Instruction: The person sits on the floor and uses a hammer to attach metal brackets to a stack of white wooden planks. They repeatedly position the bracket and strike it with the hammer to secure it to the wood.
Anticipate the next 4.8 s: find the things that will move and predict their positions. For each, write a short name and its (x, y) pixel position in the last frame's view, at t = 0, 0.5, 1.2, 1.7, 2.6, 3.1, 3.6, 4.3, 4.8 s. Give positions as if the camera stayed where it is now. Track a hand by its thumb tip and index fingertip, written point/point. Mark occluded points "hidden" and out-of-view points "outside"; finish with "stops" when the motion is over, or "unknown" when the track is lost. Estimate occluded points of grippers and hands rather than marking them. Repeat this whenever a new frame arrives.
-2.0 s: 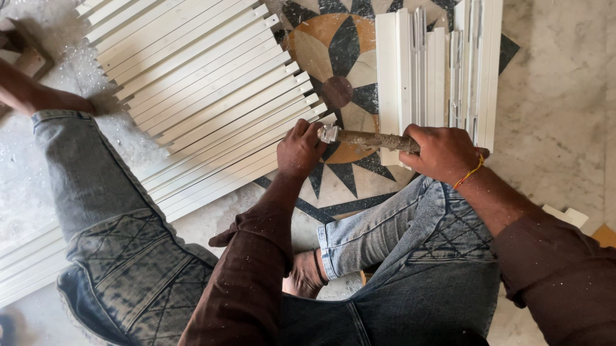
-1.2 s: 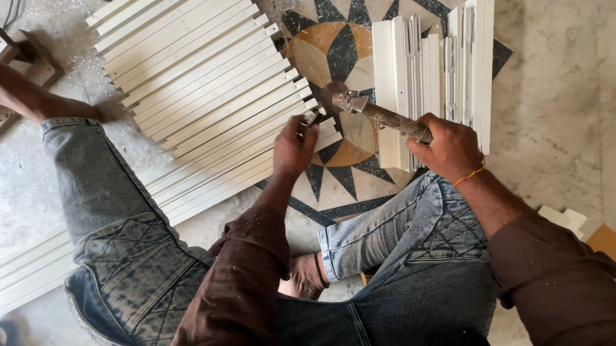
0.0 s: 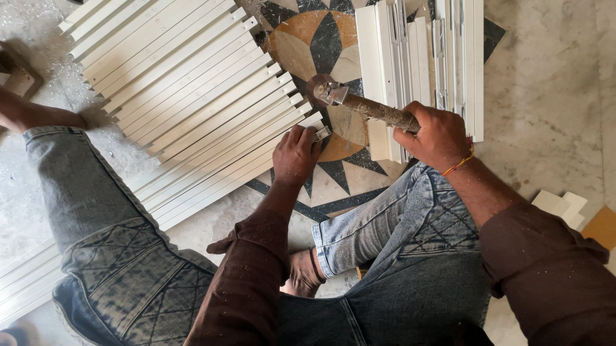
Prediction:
wooden-handled hammer: (375, 110) (388, 122) (392, 136) (422, 118) (346, 256) (337, 250) (338, 261) (122, 116) outside
small metal bracket: (321, 135) (326, 133) (321, 140) (322, 132) outside outside outside outside outside
left hand: (320, 143)/(313, 131) (323, 144)/(317, 132) (327, 147)/(318, 136) (321, 140)/(313, 129) outside outside outside outside outside
right hand: (397, 127)/(406, 117) (407, 138)/(416, 121) (402, 147)/(407, 130) (432, 130)/(446, 124) (342, 250)/(325, 255) (332, 252)/(316, 252) (342, 274)/(315, 261) (120, 132)/(129, 128) outside

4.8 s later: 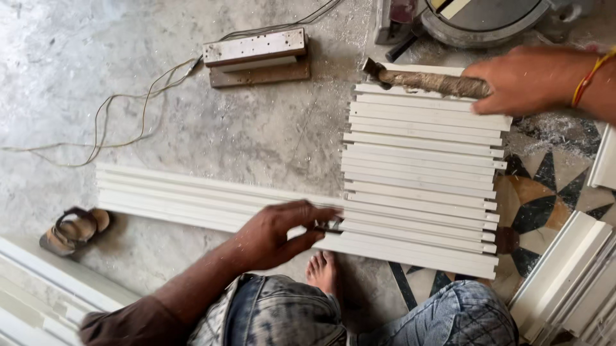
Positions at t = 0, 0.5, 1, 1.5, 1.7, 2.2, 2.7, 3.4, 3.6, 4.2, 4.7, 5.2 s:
wooden-handled hammer: (438, 84) (426, 142) (435, 175) (416, 88) (401, 75) (407, 75) (392, 83) (383, 79) (380, 89) (406, 95) stops
small metal bracket: (329, 224) (308, 95) (346, 50) (351, 50) (347, 56) (352, 52) (353, 52) (353, 51) (353, 52) (356, 59) stops
left hand: (317, 239)/(331, 205) (319, 102)/(308, 100) (343, 58)/(342, 42) (346, 58)/(349, 43) (347, 59)/(348, 39) (350, 57)/(351, 45) (350, 57)/(352, 45) (349, 56)/(353, 45) (350, 56)/(353, 45) (351, 65)/(354, 51) (351, 68)/(355, 56) (351, 69)/(355, 56)
right hand: (479, 111)/(478, 81) (412, 159)/(414, 155) (423, 188)/(422, 175) (399, 117)/(407, 115) (391, 98)/(405, 95) (390, 96)/(402, 102) (383, 103)/(400, 94) (377, 102)/(395, 91) (376, 106)/(393, 99) (389, 115)/(406, 114) stops

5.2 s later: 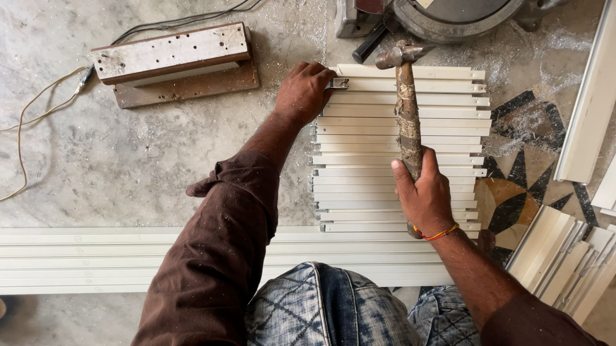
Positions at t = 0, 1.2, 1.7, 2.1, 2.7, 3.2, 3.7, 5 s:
wooden-handled hammer: (410, 136) (382, 138) (422, 145) (412, 145) (409, 146) (398, 147) (381, 147) (401, 175)
small metal bracket: (339, 84) (337, 86) (326, 89) (329, 98) (328, 98) (329, 100) (329, 100) (332, 117)
left hand: (332, 91)/(334, 75) (331, 90)/(333, 78) (323, 97)/(323, 83) (326, 105)/(325, 92) (325, 105)/(325, 93) (325, 107)/(326, 93) (325, 107)/(325, 94) (327, 123)/(328, 112)
right hand: (394, 162)/(408, 157) (378, 160)/(394, 149) (403, 170)/(417, 166) (396, 172)/(410, 166) (393, 172)/(407, 164) (385, 173)/(400, 163) (375, 174)/(391, 160) (394, 196)/(407, 186)

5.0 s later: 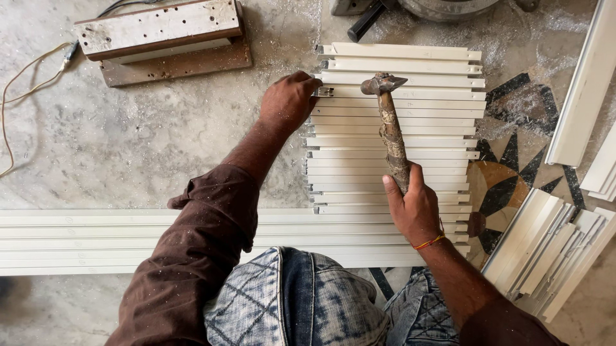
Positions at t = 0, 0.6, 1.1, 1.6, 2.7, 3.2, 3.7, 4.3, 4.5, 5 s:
wooden-handled hammer: (395, 154) (395, 151) (391, 149) (376, 143) (402, 156) (403, 158) (400, 159) (382, 153) (373, 153) (388, 148)
small metal bracket: (324, 92) (324, 92) (323, 92) (323, 93) (314, 99) (320, 104) stops
left hand: (318, 98)/(320, 86) (318, 97)/(319, 87) (319, 99)/(318, 88) (318, 97)/(318, 88) (313, 105)/(312, 93) (315, 111)/(315, 97) stops
right hand: (386, 176)/(400, 165) (386, 174)/(400, 164) (382, 173)/(395, 161) (371, 168)/(386, 154) (392, 180)/(405, 171) (392, 183)/(406, 172) (389, 183)/(403, 173) (375, 178)/(389, 164) (370, 178)/(384, 164) (379, 174)/(394, 160)

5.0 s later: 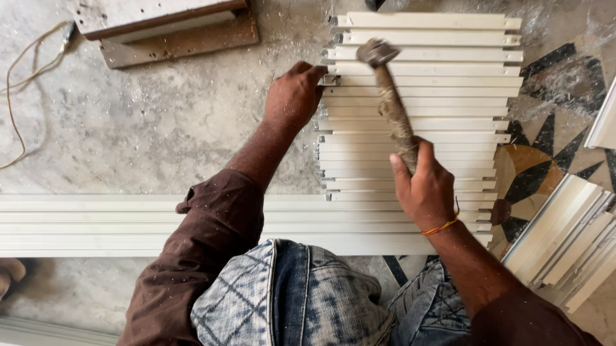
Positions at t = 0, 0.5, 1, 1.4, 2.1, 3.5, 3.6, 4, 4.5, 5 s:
wooden-handled hammer: (401, 130) (414, 146) (414, 146) (413, 147) (409, 148) (375, 153) (396, 148) (420, 151) (412, 155) (409, 152)
small metal bracket: (330, 80) (327, 93) (331, 95) (328, 105) (330, 103) (331, 106) (330, 106) (320, 98) (333, 115) (333, 114)
left hand: (324, 90)/(324, 74) (322, 99)/(320, 85) (325, 102)/(324, 87) (323, 115)/(321, 99) (324, 112)/(324, 97) (325, 111)/(325, 98) (324, 111)/(325, 99) (317, 107)/(315, 92) (328, 122)/(325, 107) (327, 120)/(325, 107)
right hand: (391, 159)/(408, 144) (403, 172)/(419, 158) (404, 174)/(418, 162) (402, 175)/(419, 161) (397, 177)/(413, 164) (379, 177)/(395, 161) (388, 172)/(405, 158) (405, 177)/(421, 164) (400, 181)/(415, 168) (398, 181)/(412, 169)

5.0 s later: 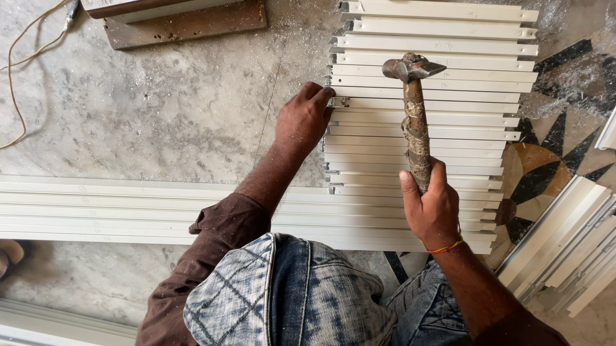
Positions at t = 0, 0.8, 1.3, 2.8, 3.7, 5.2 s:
wooden-handled hammer: (418, 144) (415, 144) (399, 151) (388, 155) (424, 170) (394, 171)
small metal bracket: (340, 102) (340, 102) (341, 103) (339, 103) (330, 115) (333, 118)
left hand: (333, 108)/(331, 94) (333, 108)/(331, 94) (333, 107)/(331, 93) (332, 108)/(330, 94) (326, 121)/(325, 106) (325, 122)/(324, 111)
right hand: (404, 173)/(419, 161) (402, 173)/(417, 161) (392, 177)/(407, 162) (386, 181)/(401, 166) (412, 192)/(428, 177) (391, 195)/(404, 178)

